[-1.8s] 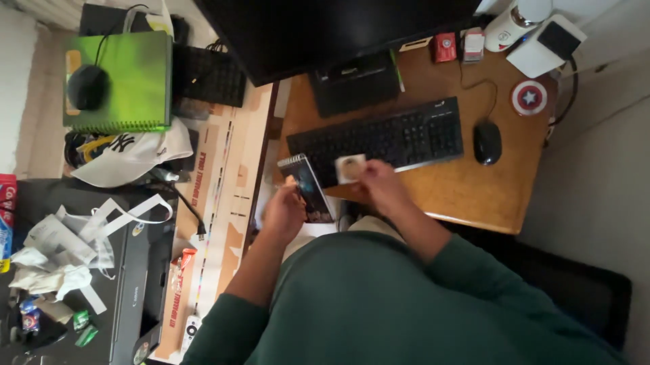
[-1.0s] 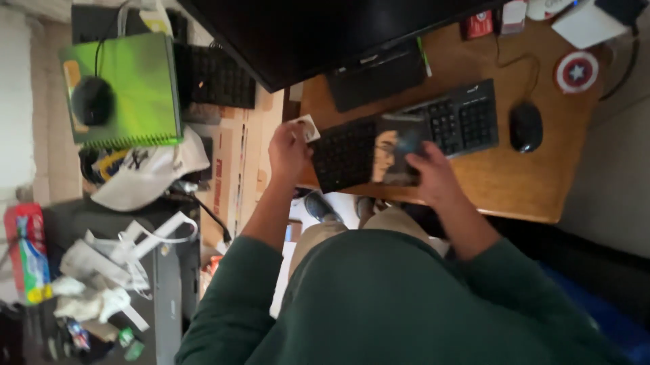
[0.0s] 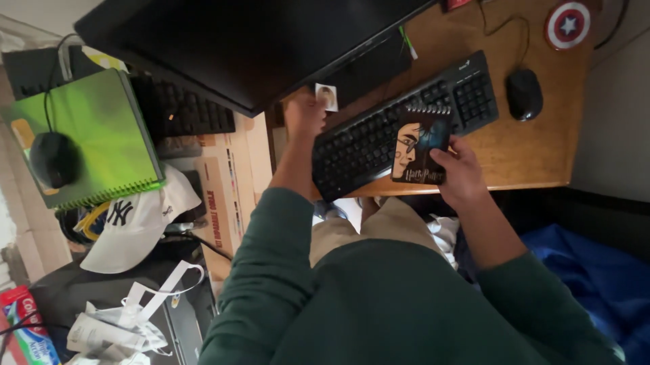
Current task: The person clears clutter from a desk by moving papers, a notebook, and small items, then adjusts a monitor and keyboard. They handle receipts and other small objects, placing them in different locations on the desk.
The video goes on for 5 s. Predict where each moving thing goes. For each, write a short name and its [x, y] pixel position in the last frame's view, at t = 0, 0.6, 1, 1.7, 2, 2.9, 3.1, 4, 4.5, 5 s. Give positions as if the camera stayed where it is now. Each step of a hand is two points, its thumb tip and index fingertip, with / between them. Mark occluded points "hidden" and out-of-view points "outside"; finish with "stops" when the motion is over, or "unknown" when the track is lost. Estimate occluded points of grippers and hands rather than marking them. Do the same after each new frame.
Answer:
Harry Potter spiral notepad: [420, 146] [428, 144] [429, 143] [429, 144] [449, 142] outside [638, 153] [637, 159] [646, 174] hidden
small portrait photo with white back: [326, 97] [325, 90] [330, 93] [310, 104] stops
left hand: [326, 100]/[320, 101] [329, 109]/[325, 93] [339, 114]/[341, 95] [397, 150]/[388, 131] [423, 151]/[410, 144] [469, 187]/[460, 179] [471, 186]/[462, 178] [496, 193]/[485, 185] [413, 208]/[405, 199] outside
right hand: [428, 150]/[437, 137] [433, 150]/[439, 138] [435, 149]/[440, 137] [436, 148]/[439, 135] [446, 173]/[450, 162] outside [611, 179]/[620, 178] [624, 184]/[636, 182] [461, 181]/[459, 165] [268, 339]/[263, 330]

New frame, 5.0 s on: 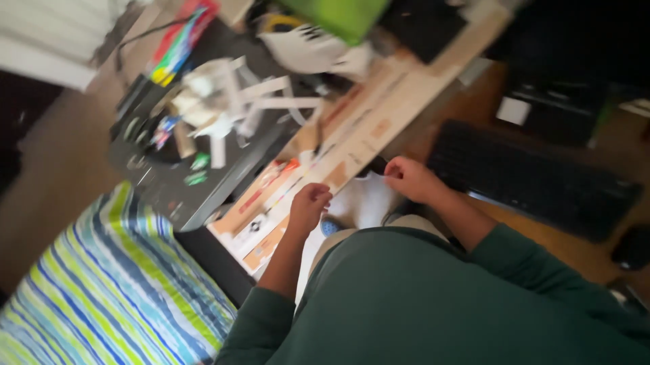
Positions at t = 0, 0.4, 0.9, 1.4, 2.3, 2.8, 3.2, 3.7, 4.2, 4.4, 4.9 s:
orange snack wrapper: [283, 167] [283, 167] [319, 166] [333, 169] hidden hidden hidden hidden hidden hidden hidden
crumpled white receipt: [203, 114] [203, 114] [203, 114] [203, 114] [203, 114] [203, 114] [203, 114] [369, 93] [355, 137] [353, 145] [344, 131]
left hand: [332, 195]/[328, 190] [275, 215]/[275, 211] [251, 216]/[252, 212] [254, 214]/[255, 209] [255, 211]/[259, 222] [281, 180]/[287, 190] [267, 191]/[262, 208] [254, 189]/[259, 194] [237, 150]/[239, 150] [231, 167]/[232, 173] [216, 183]/[212, 181]
right hand: [386, 180]/[387, 173] [335, 176]/[336, 165] [302, 173]/[294, 156] [307, 173]/[306, 170] [298, 190]/[297, 188] [276, 203]/[278, 199] [274, 137]/[269, 95] [300, 126]/[295, 116] [281, 149]/[277, 155] [287, 153]/[290, 160] [274, 157]/[281, 127]

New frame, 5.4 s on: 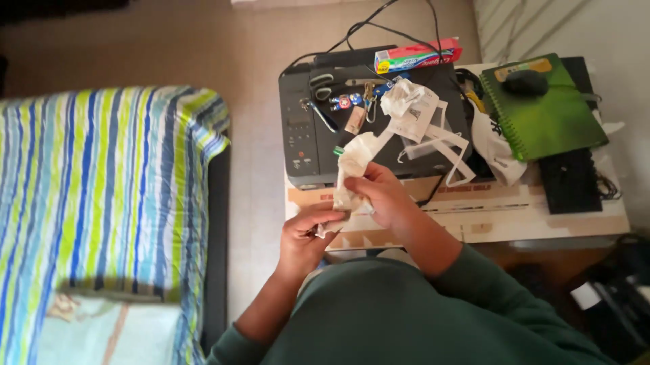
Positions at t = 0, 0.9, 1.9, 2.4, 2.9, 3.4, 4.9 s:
crumpled white receipt: [352, 177] [359, 165] [347, 171] [351, 155] [348, 144] [352, 158] [348, 176]
left hand: [342, 225]/[341, 214] [348, 174]/[347, 169] [348, 159]/[331, 187] [348, 162]/[326, 188] [338, 149]/[332, 178] [331, 144]/[341, 154] [314, 165]/[324, 153]
right hand: [344, 181]/[346, 172] [390, 150]/[391, 130] [356, 196]/[357, 183] [367, 176]/[373, 170] [361, 165]/[364, 170] [369, 162]/[370, 171] [378, 175]/[364, 183]

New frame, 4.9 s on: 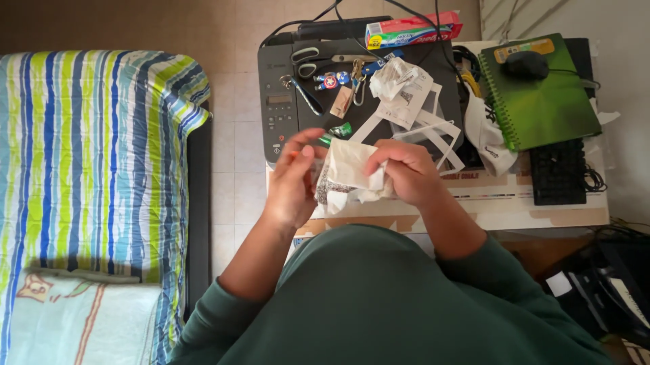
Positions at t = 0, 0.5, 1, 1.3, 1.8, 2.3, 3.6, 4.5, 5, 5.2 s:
crumpled white receipt: [350, 172] [352, 174] [319, 189] [303, 191] [299, 186] [290, 183] [271, 166] [249, 160] [286, 179] [295, 194]
long receipt with QR code: [394, 78] [394, 78] [394, 78] [394, 78] [394, 78] [383, 85] [374, 146] [412, 112] [441, 94] [452, 71]
left hand: [315, 153]/[326, 139] [342, 169]/[347, 161] [295, 183]/[328, 158] [303, 161]/[306, 173] [304, 171]/[311, 174] [309, 177]/[315, 185] [291, 154]/[288, 151] [283, 151]/[284, 150] [312, 171]/[314, 174] [322, 184]/[321, 179]
right hand: [383, 164]/[369, 173] [361, 171]/[362, 165] [347, 200]/[331, 187] [351, 189]/[336, 176] [385, 131]/[390, 121] [388, 103]/[398, 86] [408, 140]/[416, 135] [545, 62]/[551, 48] [487, 126]/[437, 68] [460, 46]/[430, 36]

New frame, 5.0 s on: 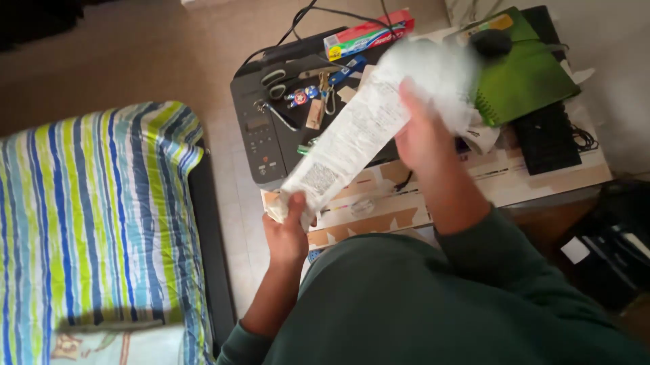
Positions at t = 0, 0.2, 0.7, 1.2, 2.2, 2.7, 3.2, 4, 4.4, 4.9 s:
crumpled white receipt: [276, 207] [287, 219] [266, 212] [375, 187] hidden hidden hidden hidden hidden hidden
long receipt with QR code: [366, 124] [375, 102] [387, 103] [379, 92] [356, 179] [351, 172] [364, 192] [356, 182] [349, 180] [356, 176]
left hand: [300, 196]/[304, 198] [311, 206]/[312, 201] [292, 206]/[291, 201] [359, 188]/[360, 170] [340, 158]/[327, 121] [342, 159]/[329, 139] [339, 169]/[339, 152] [334, 169]/[337, 145] [348, 173]/[344, 158] [335, 180]/[343, 159]
right hand: [455, 131]/[391, 86] [411, 62]/[385, 55] [402, 79]/[379, 70] [370, 92]/[364, 114] [354, 170]/[341, 139] [346, 131]/[330, 137] [356, 165]/[362, 180] [365, 167]/[367, 153] [376, 165]/[350, 137] [359, 172]/[355, 161]

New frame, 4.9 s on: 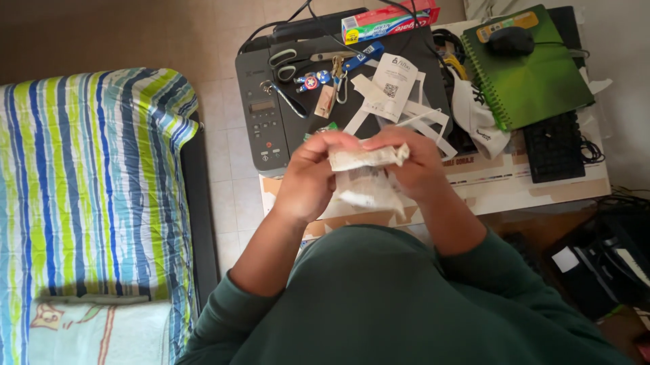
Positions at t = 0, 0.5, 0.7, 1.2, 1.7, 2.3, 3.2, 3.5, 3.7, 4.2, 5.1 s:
long receipt with QR code: [368, 162] [361, 155] [365, 171] [340, 187] [311, 180] [320, 158] [320, 159] [317, 176] [324, 179] [311, 156] [325, 157]
small torn receipt piece: hidden hidden [369, 200] [359, 186] [353, 177] [370, 166] [358, 189] hidden hidden hidden hidden
small cream paper slip: [368, 89] [368, 89] [368, 89] [368, 89] [368, 89] [368, 89] [368, 89] [368, 89] [376, 80] [363, 112] [339, 149]
left hand: [344, 161]/[354, 138] [352, 162]/[346, 145] [341, 160]/[351, 153] [338, 204]/[340, 171] [335, 179]/[322, 185] [348, 168]/[342, 165] [365, 174]/[319, 140] [341, 180]/[339, 184] [344, 181]/[343, 188] [345, 157]/[341, 160] [364, 160]/[333, 147]
right hand: [371, 154]/[367, 142] [365, 168]/[361, 143] [369, 170]/[361, 155] [338, 190]/[333, 172] [360, 179]/[361, 173] [377, 148]/[383, 156] [349, 194]/[343, 182] [403, 104]/[419, 80] [388, 96]/[395, 80] [388, 129]/[388, 120] [365, 160]/[367, 162]

